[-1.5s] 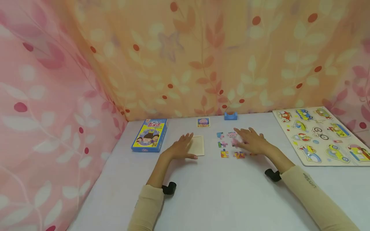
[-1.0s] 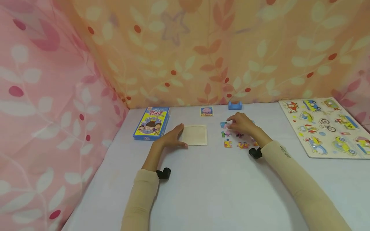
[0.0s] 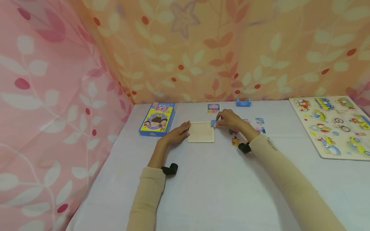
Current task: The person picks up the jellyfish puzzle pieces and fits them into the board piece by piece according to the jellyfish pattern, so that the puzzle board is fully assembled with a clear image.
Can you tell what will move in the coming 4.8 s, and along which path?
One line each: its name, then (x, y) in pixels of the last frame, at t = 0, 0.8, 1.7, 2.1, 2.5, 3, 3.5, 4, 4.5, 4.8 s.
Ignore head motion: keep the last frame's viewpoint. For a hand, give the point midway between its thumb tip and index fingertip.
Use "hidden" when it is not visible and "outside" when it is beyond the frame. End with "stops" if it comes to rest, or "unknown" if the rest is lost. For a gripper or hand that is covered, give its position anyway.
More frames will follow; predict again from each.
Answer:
light blue corner puzzle piece: (213, 123) (194, 126) stops
pink jellyfish-head puzzle piece with blue edge: (246, 121) (246, 121) (246, 121) (246, 121) (246, 121) (244, 123) (244, 123) (222, 120) (202, 126) (200, 126)
right hand: (216, 123) (196, 125) (197, 122) (226, 110) (249, 118) (247, 121) (247, 122) (224, 121) (205, 125) (203, 126)

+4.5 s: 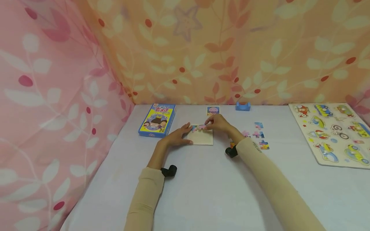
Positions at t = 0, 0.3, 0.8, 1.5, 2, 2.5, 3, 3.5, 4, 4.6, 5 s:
blue and pink corner puzzle piece: (259, 125) (259, 125) (259, 125) (259, 125) (259, 125) (259, 125) (260, 126) (259, 125) (246, 120) (209, 127) (209, 127)
right hand: (204, 127) (202, 128) (200, 127) (202, 126) (244, 120) (263, 123) (262, 125) (262, 125) (248, 120) (209, 127) (208, 127)

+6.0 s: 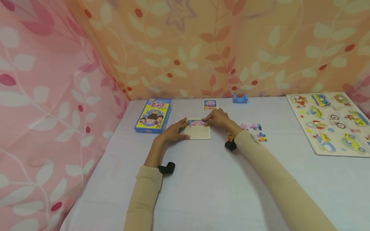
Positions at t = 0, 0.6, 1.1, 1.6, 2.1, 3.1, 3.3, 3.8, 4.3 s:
green and pink edge puzzle piece: (230, 129) (230, 129) (230, 129) (230, 128) (230, 129) (193, 127) (191, 128) stops
right hand: (203, 122) (206, 119) (231, 122) (233, 127) (231, 129) (195, 128) (192, 129) stops

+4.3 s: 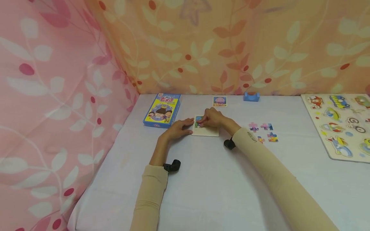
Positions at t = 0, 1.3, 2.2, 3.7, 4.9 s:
pink and purple center puzzle piece: (253, 127) (253, 127) (253, 127) (255, 128) (209, 123)
right hand: (198, 124) (197, 124) (198, 123) (255, 128) (209, 125)

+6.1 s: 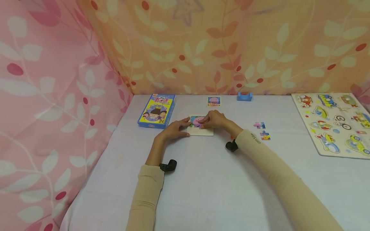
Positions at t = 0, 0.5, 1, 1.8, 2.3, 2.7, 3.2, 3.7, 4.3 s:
pink and dark blue edge puzzle piece: (261, 125) (261, 125) (261, 125) (260, 126) (253, 122) (226, 119) (208, 124) stops
right hand: (199, 125) (209, 120) (248, 116) (264, 126) (257, 123) (230, 120) (211, 125) (207, 124) (207, 125)

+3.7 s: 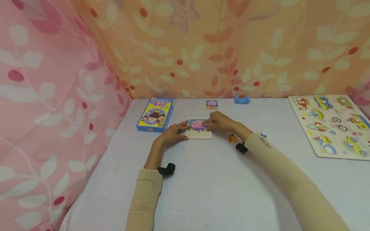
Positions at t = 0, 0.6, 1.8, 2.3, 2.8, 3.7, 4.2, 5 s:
yellow-orange corner puzzle piece: (232, 138) (232, 138) (232, 138) (232, 138) (233, 139) (230, 137) (201, 132) (190, 133)
right hand: (205, 127) (205, 127) (204, 127) (225, 124) (235, 139) (232, 139) (203, 132) (190, 133)

